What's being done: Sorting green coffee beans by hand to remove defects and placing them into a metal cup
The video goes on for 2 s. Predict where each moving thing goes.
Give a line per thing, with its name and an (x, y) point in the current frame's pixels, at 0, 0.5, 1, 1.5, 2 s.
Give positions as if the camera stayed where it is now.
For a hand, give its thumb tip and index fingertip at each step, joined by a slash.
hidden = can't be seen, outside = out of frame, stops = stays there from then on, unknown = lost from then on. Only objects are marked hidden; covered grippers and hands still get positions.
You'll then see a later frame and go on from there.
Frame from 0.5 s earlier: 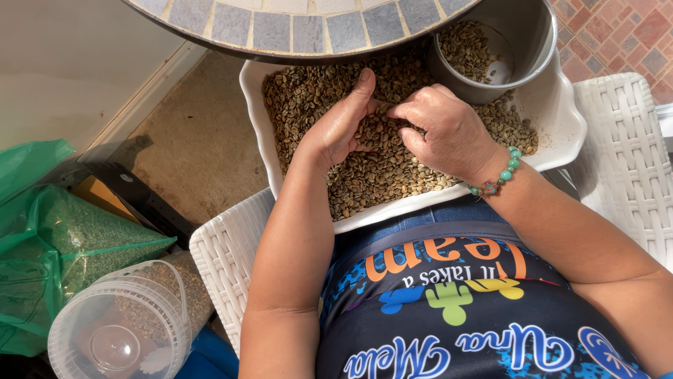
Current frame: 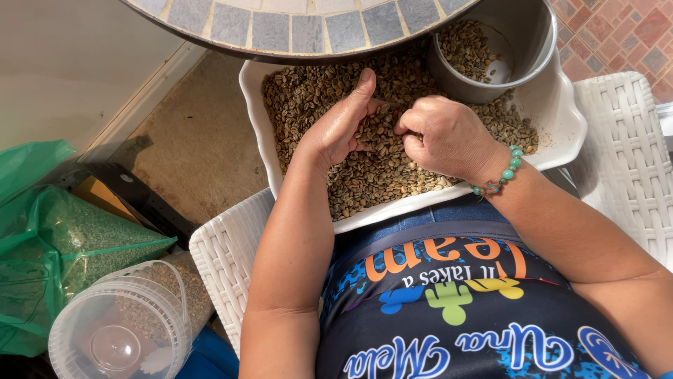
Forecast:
left hand: (368, 71)/(388, 82) (371, 72)/(405, 102) (374, 74)/(399, 94) (386, 70)/(390, 99) (389, 70)/(387, 88)
right hand: (414, 134)/(401, 133) (419, 122)/(399, 117) (420, 119)/(402, 116) (407, 124)/(402, 118) (402, 129)/(401, 120)

